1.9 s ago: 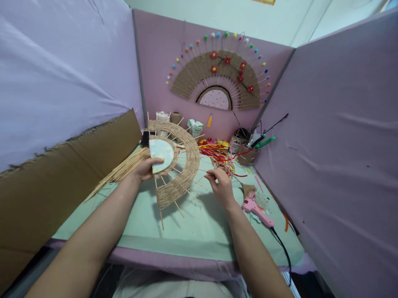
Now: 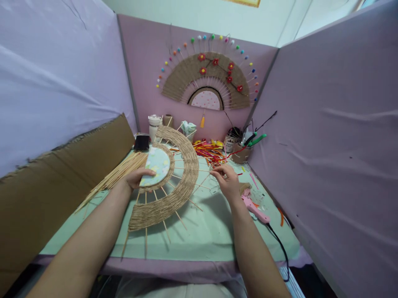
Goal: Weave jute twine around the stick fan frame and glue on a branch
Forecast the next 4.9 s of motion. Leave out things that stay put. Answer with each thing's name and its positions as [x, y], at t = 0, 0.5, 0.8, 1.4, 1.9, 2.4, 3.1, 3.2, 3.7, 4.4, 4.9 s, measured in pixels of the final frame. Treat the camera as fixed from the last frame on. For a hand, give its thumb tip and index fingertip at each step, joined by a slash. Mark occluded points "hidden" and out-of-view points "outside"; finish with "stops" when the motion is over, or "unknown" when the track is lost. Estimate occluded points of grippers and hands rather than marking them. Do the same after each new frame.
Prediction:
half-woven stick fan frame: [170, 176] [172, 181] [176, 184] [174, 184] [175, 188] [177, 196] [177, 194] [172, 195] [168, 202] [169, 209] [169, 211]
loose strand of jute twine: [214, 176] [217, 175] [215, 175] [216, 175] [219, 176] [222, 176] [218, 176] [216, 176] [212, 163] [216, 167] [215, 170]
left hand: [156, 175]/[166, 170] [156, 179]/[168, 174] [158, 182]/[170, 180] [157, 181]/[163, 179] [161, 184]/[166, 182] [162, 192]/[170, 189] [163, 185]/[170, 181] [159, 184]/[167, 177] [152, 192]/[164, 184] [154, 198]/[166, 192] [152, 200]/[165, 194]
right hand: [211, 171]/[213, 174] [216, 175]/[216, 175] [209, 177]/[208, 178] [213, 170]/[214, 173] [225, 166]/[224, 168] [228, 165]/[226, 167] [207, 164]/[206, 170] [204, 160]/[203, 164] [202, 144]/[201, 145] [212, 143]/[211, 145] [199, 150]/[199, 152]

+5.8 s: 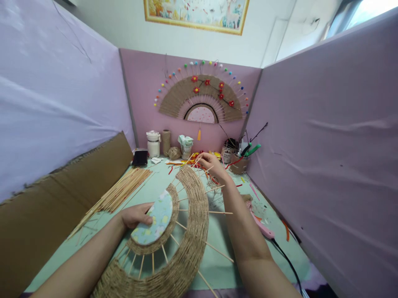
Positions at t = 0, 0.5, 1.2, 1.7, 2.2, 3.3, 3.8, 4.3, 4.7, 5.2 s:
half-woven stick fan frame: [169, 234] [171, 236] [173, 241] [172, 239] [183, 228] [172, 233] [165, 238] [167, 237] stops
loose strand of jute twine: [213, 184] [213, 184] [213, 183] [211, 185] hidden [212, 187] [209, 153] [206, 172] [191, 179] [192, 178]
left hand: [149, 224]/[165, 213] [151, 225]/[167, 215] [154, 230]/[173, 215] [153, 228]/[171, 214] [170, 217]/[178, 204] [171, 167]/[168, 171] [157, 173]/[155, 175] stops
right hand: [197, 159]/[196, 161] [201, 156]/[200, 157] [199, 158]/[197, 160] [198, 154]/[193, 167] [188, 169]/[189, 171] [191, 177]/[190, 179] [231, 130]/[232, 134] [214, 161]/[214, 160] [167, 157]/[163, 166] [177, 163]/[177, 164]

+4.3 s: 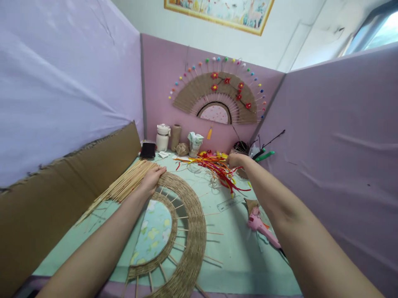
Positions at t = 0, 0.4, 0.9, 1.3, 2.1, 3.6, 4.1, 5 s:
loose strand of jute twine: [215, 172] [202, 178] [204, 177] [205, 181] [200, 175] [206, 179] [206, 179] [204, 176]
left hand: [169, 167]/[166, 170] [170, 166]/[166, 170] [169, 167]/[166, 172] [169, 167]/[166, 172] [172, 167]/[173, 174] [170, 167]/[174, 169] [171, 167]/[174, 167] [172, 168]/[174, 166]
right hand: [225, 162]/[224, 161] [179, 153]/[174, 161] [190, 160]/[188, 161] [190, 174]/[191, 175] [197, 178]/[196, 180] [201, 166]/[200, 174] [203, 168]/[200, 174] [193, 146]/[192, 149]

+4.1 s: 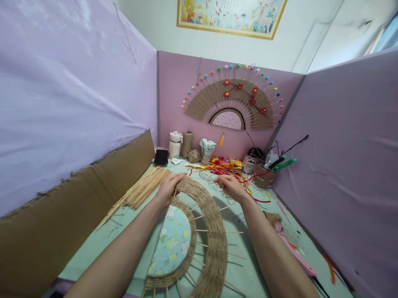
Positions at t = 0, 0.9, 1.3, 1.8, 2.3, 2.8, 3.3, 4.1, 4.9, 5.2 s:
half-woven stick fan frame: [195, 242] [195, 242] [195, 242] [196, 243] [196, 244] [194, 245] [192, 246] [197, 248] [196, 232] [197, 224]
loose strand of jute twine: [221, 188] [219, 185] [220, 186] [223, 187] [218, 185] [219, 187] [227, 191] [228, 191] [236, 197] [237, 198]
left hand: [185, 175]/[188, 174] [186, 176]/[188, 173] [187, 176]/[188, 173] [188, 175]/[190, 173] [190, 179]/[191, 179] [188, 185]/[192, 175] [187, 185]/[190, 177] [185, 210]/[195, 199] [182, 196]/[186, 184] [182, 190]/[185, 178]
right hand: [217, 176]/[215, 182] [207, 154]/[206, 156] [204, 152]/[205, 155] [215, 173]/[215, 173] [220, 176]/[214, 187] [222, 178]/[215, 185] [232, 184]/[230, 191] [221, 202]/[223, 210] [239, 186]/[231, 193] [245, 183]/[238, 188]

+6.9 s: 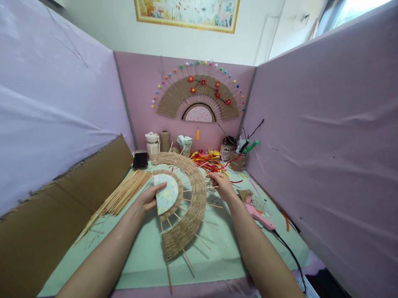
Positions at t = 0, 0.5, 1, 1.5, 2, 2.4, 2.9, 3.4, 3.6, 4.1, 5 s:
half-woven stick fan frame: [182, 195] [178, 190] [176, 186] [174, 184] [171, 177] [164, 171] [163, 166] [174, 166] [173, 169] [170, 168] [160, 154]
loose strand of jute twine: [210, 185] [209, 184] [209, 185] [212, 188] [209, 187] [211, 190] [215, 191] [223, 193] [221, 194] [215, 198] [214, 198]
left hand: [168, 185]/[171, 181] [165, 182]/[168, 177] [162, 180]/[165, 174] [160, 178]/[162, 174] [156, 176]/[158, 169] [151, 173]/[151, 167] [153, 170]/[152, 164] [162, 168]/[161, 162] [162, 171]/[161, 165] [160, 172]/[158, 166] [152, 163]/[146, 158]
right hand: [210, 173]/[207, 177] [214, 167]/[207, 178] [217, 166]/[209, 176] [220, 166]/[213, 173] [210, 171]/[202, 179] [211, 170]/[203, 178] [212, 175]/[210, 180] [225, 176]/[221, 178] [222, 179]/[217, 178] [213, 190]/[208, 190] [212, 190]/[209, 190]

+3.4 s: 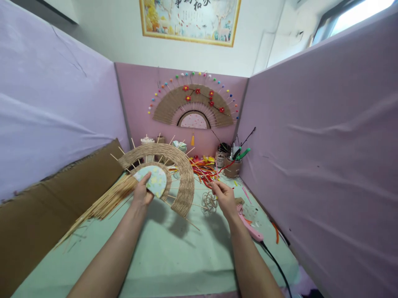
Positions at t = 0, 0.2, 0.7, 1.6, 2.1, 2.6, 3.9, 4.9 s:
half-woven stick fan frame: [164, 171] [163, 174] [160, 173] [150, 159] [152, 155] [129, 129] [158, 167] [163, 182]
loose strand of jute twine: [210, 201] [207, 202] [202, 206] [201, 206] [198, 209] [196, 211] [207, 205] [197, 217]
left hand: [151, 174]/[151, 168] [151, 177]/[152, 171] [149, 177]/[148, 171] [141, 168]/[135, 163] [147, 162]/[141, 158] [150, 150]/[143, 147] [147, 166]/[148, 163] [152, 180]/[152, 177]
right hand: [212, 183]/[208, 186] [209, 186]/[205, 186] [199, 198]/[196, 197] [199, 197]/[196, 197] [196, 198]/[193, 197] [196, 197]/[193, 200] [217, 186]/[215, 190] [193, 206]/[190, 204]

